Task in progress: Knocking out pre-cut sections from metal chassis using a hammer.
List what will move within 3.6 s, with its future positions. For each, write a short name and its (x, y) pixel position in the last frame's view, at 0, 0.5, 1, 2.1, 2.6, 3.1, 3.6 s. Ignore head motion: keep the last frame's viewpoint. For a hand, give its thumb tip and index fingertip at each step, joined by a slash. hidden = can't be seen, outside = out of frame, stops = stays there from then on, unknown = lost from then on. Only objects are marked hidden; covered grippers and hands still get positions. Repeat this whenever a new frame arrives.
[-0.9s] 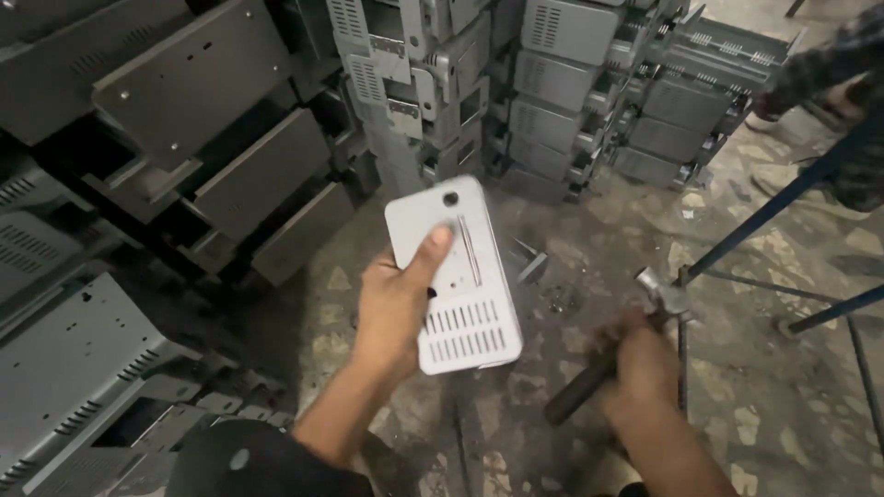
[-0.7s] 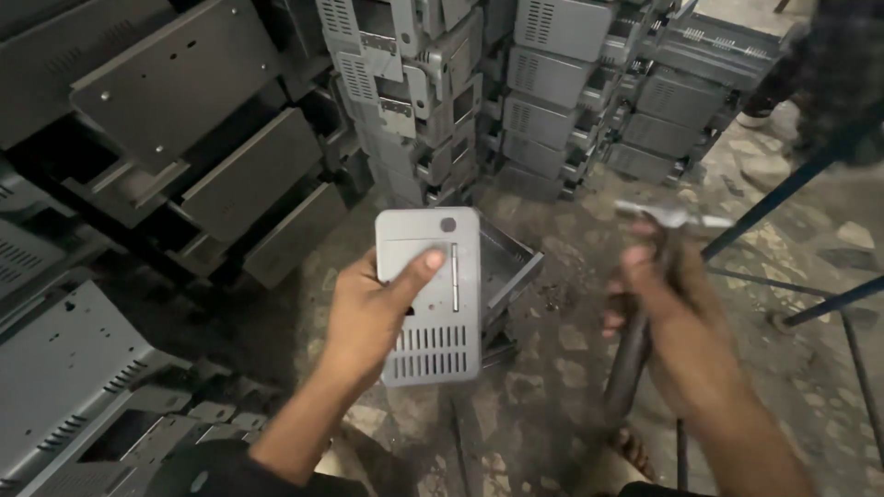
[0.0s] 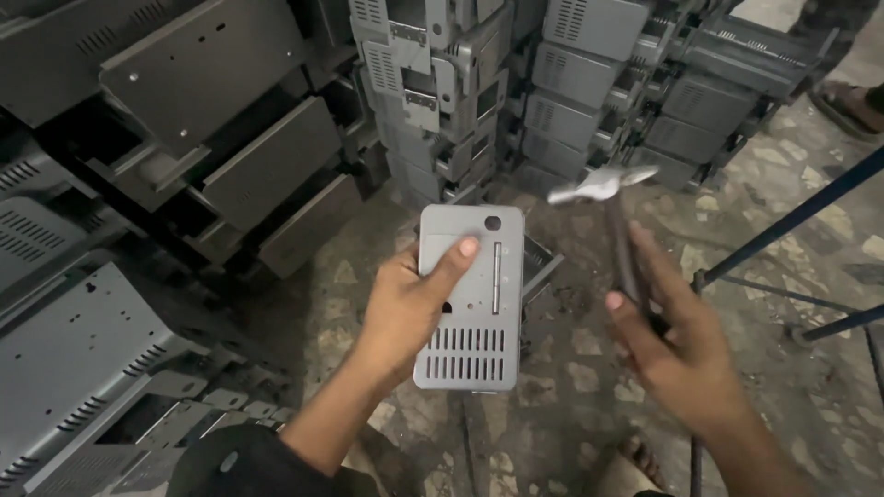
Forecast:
gray vented metal chassis: (470, 300) (474, 301) (467, 302) (416, 264) (408, 259) (405, 249) (412, 253)
hammer with dark handle: (622, 246) (620, 253) (656, 232) (549, 302) (612, 273) (649, 274) (589, 316)
left hand: (465, 248)/(470, 266) (467, 251)/(472, 276) (460, 248)/(468, 266) (343, 211)/(376, 226) (337, 203)/(374, 225) (332, 195)/(370, 213) (337, 204)/(373, 215)
right hand: (609, 314)/(628, 228) (618, 318)/(635, 237) (629, 297)/(669, 222) (538, 359)/(565, 277) (589, 334)/(623, 245) (622, 331)/(662, 244) (550, 368)/(601, 300)

